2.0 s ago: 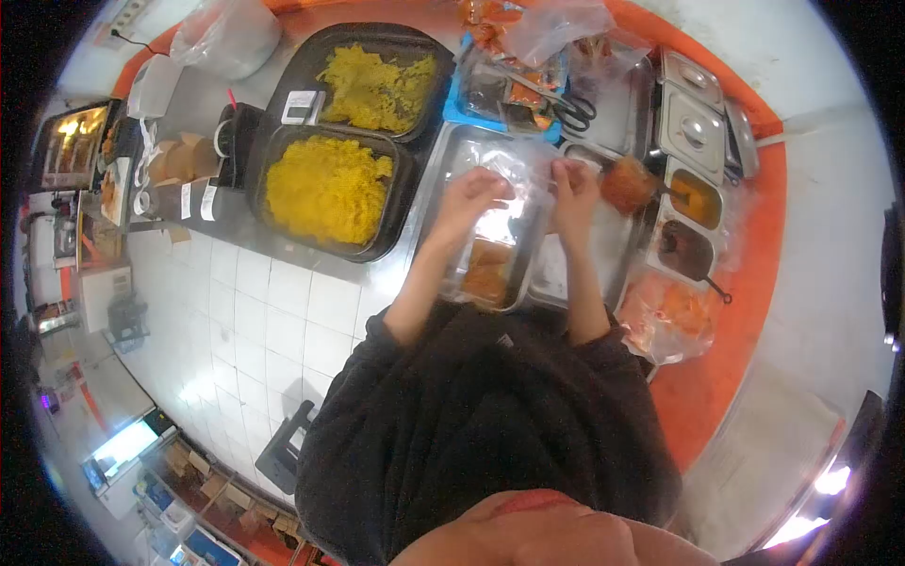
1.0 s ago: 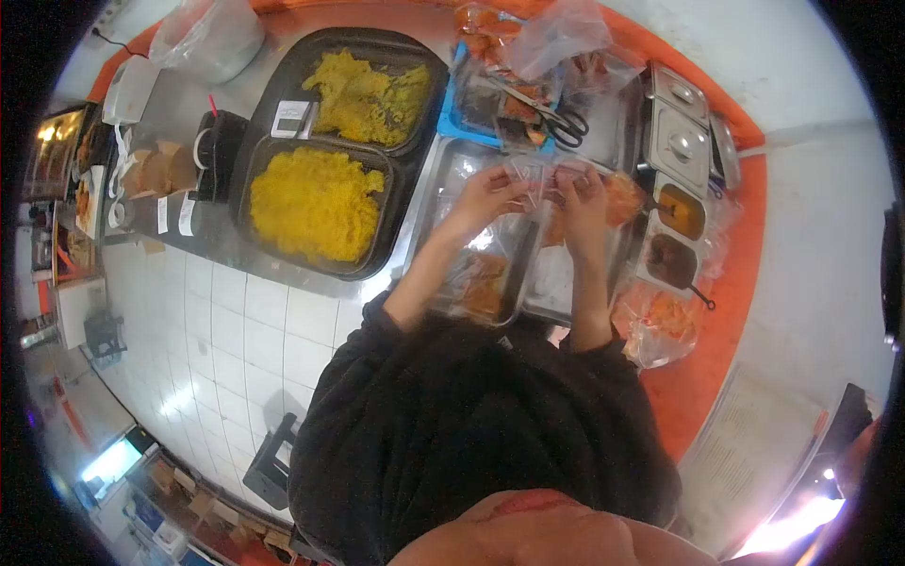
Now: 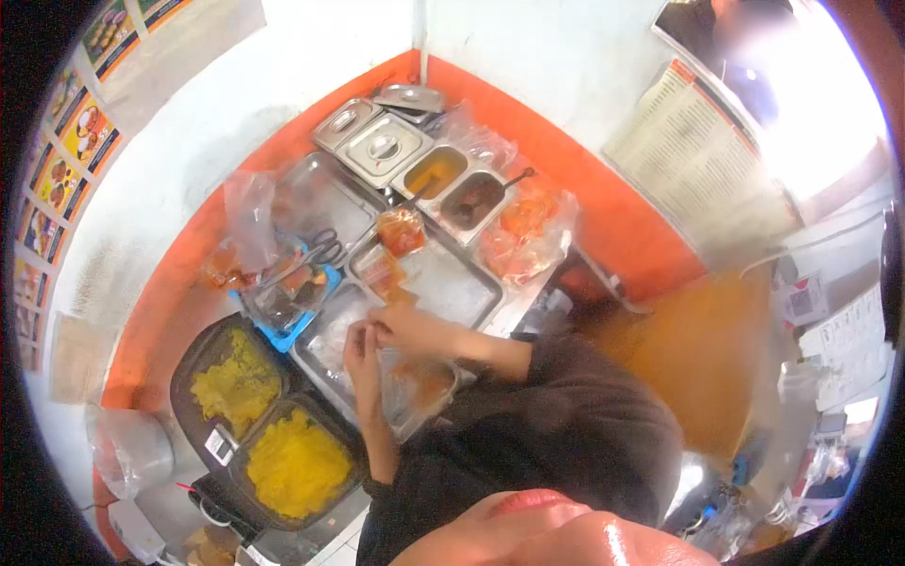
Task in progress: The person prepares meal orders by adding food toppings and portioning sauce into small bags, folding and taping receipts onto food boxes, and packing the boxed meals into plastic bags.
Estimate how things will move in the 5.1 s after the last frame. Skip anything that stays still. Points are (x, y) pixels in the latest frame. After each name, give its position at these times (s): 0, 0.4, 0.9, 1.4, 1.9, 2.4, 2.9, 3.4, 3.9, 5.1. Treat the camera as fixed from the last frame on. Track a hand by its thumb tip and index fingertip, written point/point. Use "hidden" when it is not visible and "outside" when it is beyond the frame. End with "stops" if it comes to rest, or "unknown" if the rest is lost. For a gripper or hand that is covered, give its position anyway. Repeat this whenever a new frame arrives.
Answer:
small clear zip bag for dark sauce: (376, 337) (365, 333) (369, 270) (358, 281) (374, 281) (367, 292) (370, 264) (343, 206) (346, 139) (358, 134)
square steel pan lid: (383, 147) (383, 147) (383, 147) (379, 150) (440, 174) (435, 167) stops
small black ladle: hidden hidden hidden hidden (379, 145) (379, 145) (386, 138) (384, 149) (384, 124) (371, 100)
left hand: (369, 327)/(374, 326) (361, 337)/(356, 342) (389, 286)/(370, 252) (381, 284)/(340, 263) (394, 288)/(357, 265) (383, 296)/(360, 275) (387, 266)/(362, 252) (362, 214)/(338, 192) (363, 140)/(338, 131) (376, 131)/(352, 125)
right hand: (372, 333)/(380, 328) (371, 322)/(370, 312) (389, 276)/(368, 254) (388, 147)/(380, 146) (445, 171)/(434, 170) (410, 136)/(411, 132) (413, 125)/(413, 126) (408, 145)/(404, 145) (419, 124)/(413, 126) (421, 105)/(409, 99)

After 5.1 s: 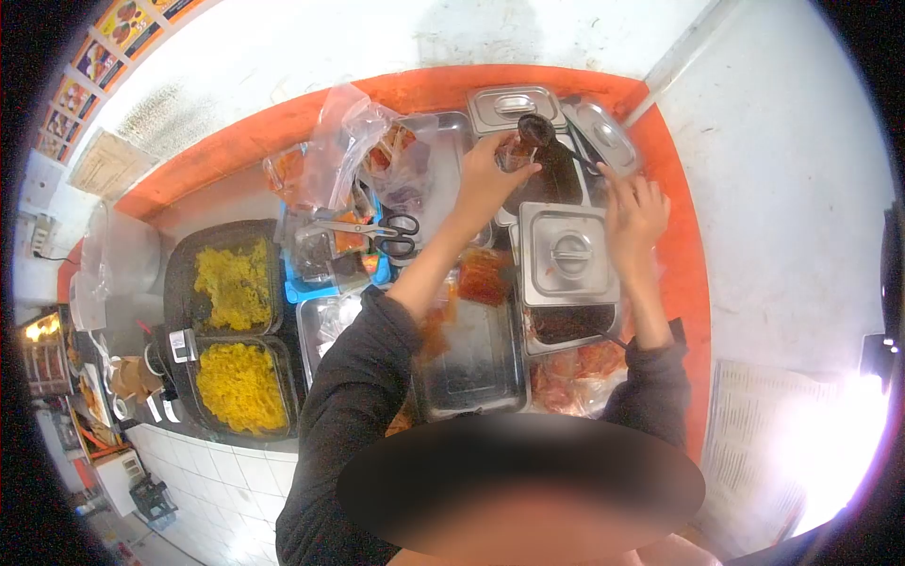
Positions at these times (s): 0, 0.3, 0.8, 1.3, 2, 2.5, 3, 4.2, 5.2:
small clear zip bag for dark sauce: (515, 153) (515, 153) (505, 155) (497, 158) (508, 163) (509, 166) (517, 179) (429, 304) (236, 482)
square steel pan lid: (570, 255) (570, 255) (570, 255) (570, 255) (570, 255) (570, 255) (570, 255) (568, 257) (532, 167)
small black ladle: (557, 144) (556, 146) (565, 170) (554, 180) (554, 148) (560, 143) (555, 191) (529, 190) hidden
left hand: (538, 167)/(516, 135) (538, 168)/(516, 136) (526, 168)/(504, 137) (524, 174)/(502, 137) (532, 176)/(509, 143) (528, 177)/(507, 147) (537, 199)/(513, 159) (414, 304)/(403, 293) (230, 477)/(224, 477)
right hand: (612, 186)/(604, 168) (613, 191)/(604, 170) (605, 172)/(600, 165) (578, 190)/(574, 185) (609, 187)/(603, 172) (611, 184)/(609, 168) (557, 195)/(558, 182) (577, 262)/(580, 257) (529, 180)/(524, 169)

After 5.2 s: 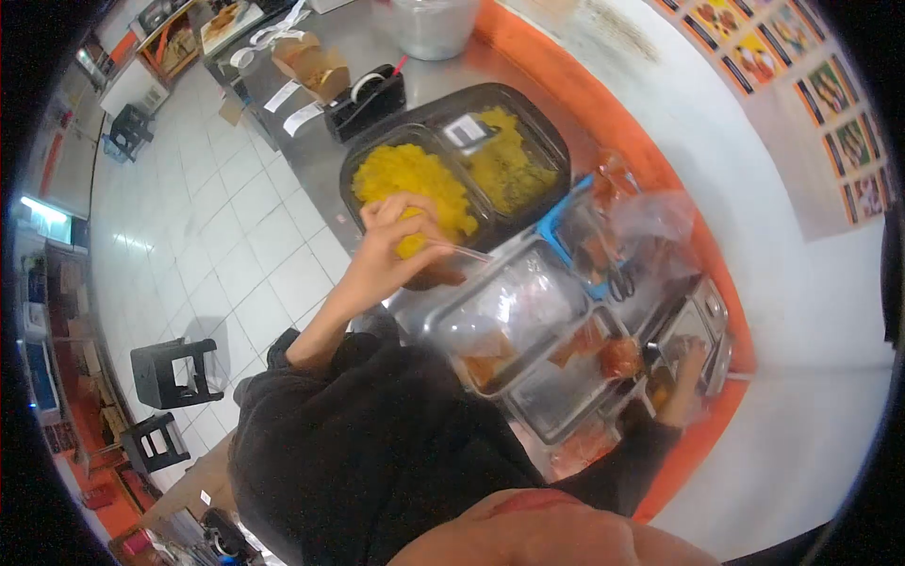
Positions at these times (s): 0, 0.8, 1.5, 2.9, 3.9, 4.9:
small clear zip bag for dark sauce: (441, 266) (323, 308) (176, 426) (162, 506) (155, 357) (232, 294)
left hand: (444, 257)/(436, 248) (291, 310)/(290, 298) (150, 436)/(150, 436) (145, 520)/(145, 519) (123, 361)/(121, 356) (192, 290)/(190, 279)
right hand: (684, 344)/(686, 337) (280, 457)/(286, 465) (156, 432)/(159, 447) unknown

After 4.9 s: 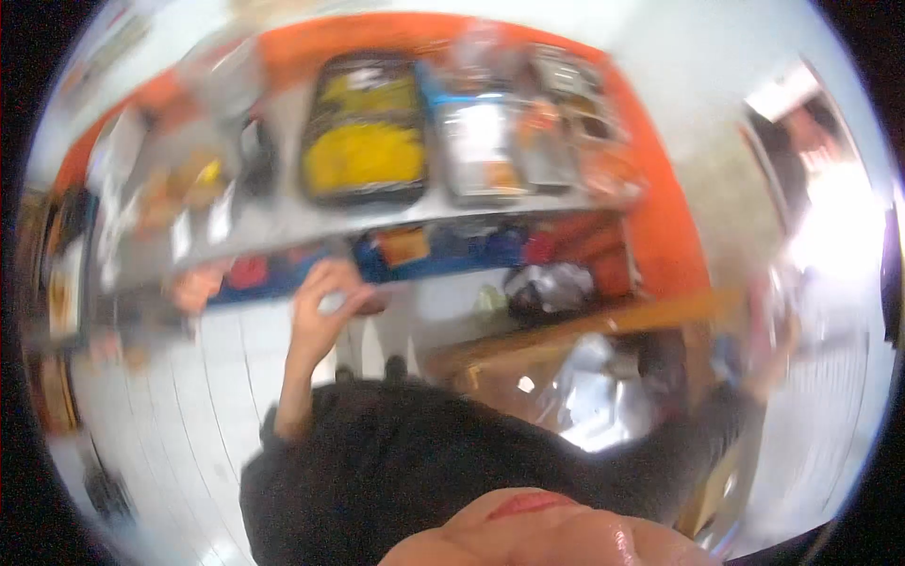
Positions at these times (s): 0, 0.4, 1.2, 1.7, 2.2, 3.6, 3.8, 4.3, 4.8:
small clear zip bag for dark sauce: (373, 300) (297, 246) (205, 177) (205, 182) (205, 182) hidden hidden hidden hidden
small zip bag of green topping: hidden hidden hidden hidden hidden (190, 157) (204, 168) (197, 176) (197, 176)
red pen: hidden hidden (258, 113) (258, 113) (258, 113) (252, 114) (291, 106) (230, 225) (235, 246)
left hand: (367, 295)/(355, 292) (244, 266)/(235, 265) (184, 161)/(183, 159) unknown
right hand: (758, 297)/(758, 300) (675, 257)/(682, 253) (238, 177)/(241, 174) unknown

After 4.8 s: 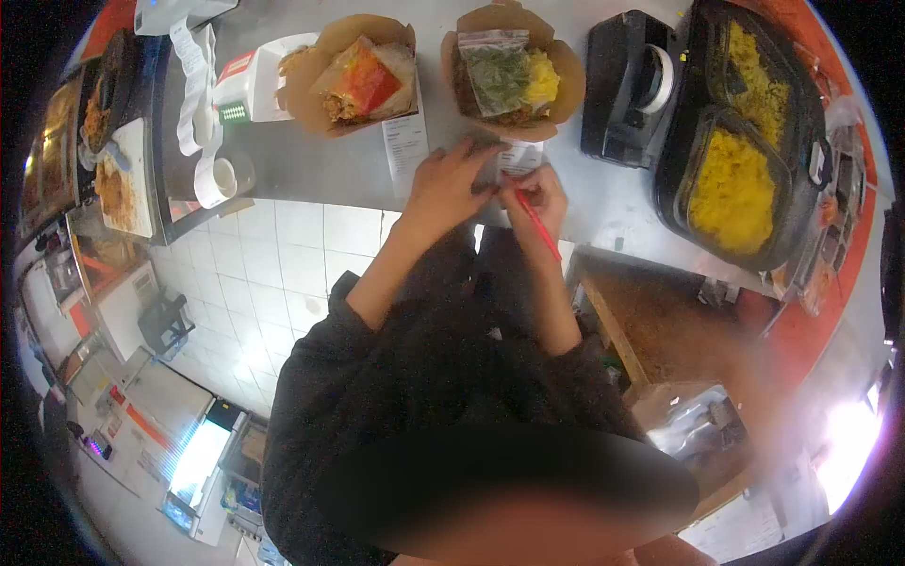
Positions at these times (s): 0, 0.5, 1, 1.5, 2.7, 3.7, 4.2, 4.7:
brown paper box with egg topping: (512, 74) (512, 74) (512, 74) (512, 74) (512, 74) (508, 91) (506, 124) (525, 153)
red pen: (536, 222) (551, 218) (525, 214) (444, 185) (449, 209) (651, 9) stops
left hand: (491, 189)/(498, 146) (491, 189)/(498, 148) (462, 185)/(463, 148) (388, 184)/(378, 139) (390, 185)/(374, 142) (434, 55)/(471, 38) (478, 134)/(450, 90) (489, 127)/(503, 86)
right hand: (514, 180)/(525, 190) (517, 186)/(530, 196) (485, 182)/(500, 184) (401, 165)/(413, 166) (414, 183)/(425, 186) (546, 133)/(545, 147) (525, 107)/(537, 104) (520, 161)/(532, 130)

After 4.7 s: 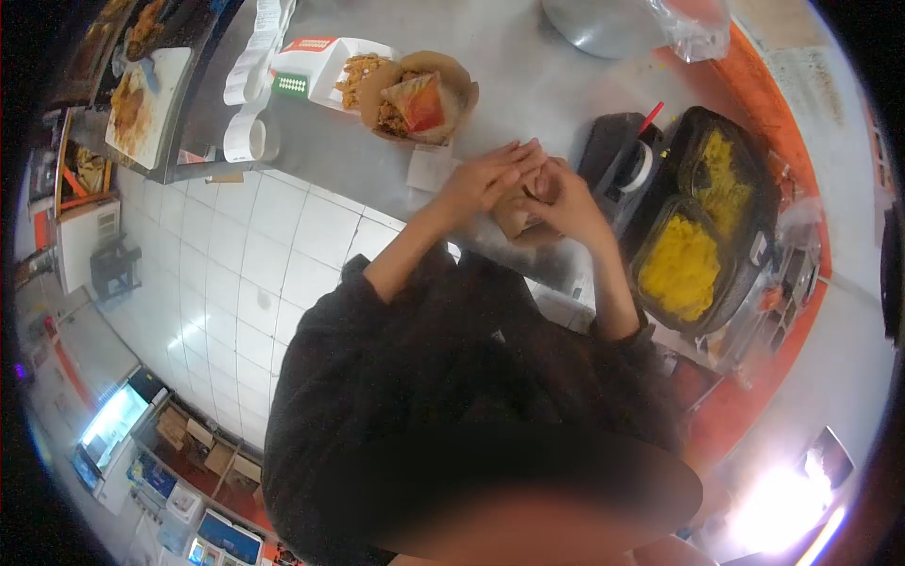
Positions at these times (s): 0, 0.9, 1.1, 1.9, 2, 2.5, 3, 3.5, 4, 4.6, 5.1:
brown paper box with egg topping: (527, 201) (524, 190) (521, 190) (522, 189) (518, 187) (514, 186) (510, 185) (521, 171) (535, 173) stops
white paper receipt: hidden hidden hidden hidden hidden hidden hidden (472, 193) (503, 232) (584, 263) (569, 257)
left hand: (513, 174)/(530, 147) (510, 196)/(533, 156) (508, 195)/(533, 153) (505, 194)/(529, 154) (506, 193)/(531, 156) (505, 192)/(535, 157) (507, 192)/(526, 150) (473, 193)/(477, 147) (512, 245)/(516, 230) (595, 258)/(589, 257) (588, 239)/(577, 241)
right hand: (524, 205)/(537, 184) (527, 190)/(538, 181) (527, 187)/(530, 184) (523, 186)/(528, 170) (525, 188)/(528, 174) (518, 183)/(527, 160) (517, 178)/(523, 162) (522, 167)/(537, 146) (640, 209)/(633, 206) (584, 292)/(564, 298) (570, 272)/(558, 287)

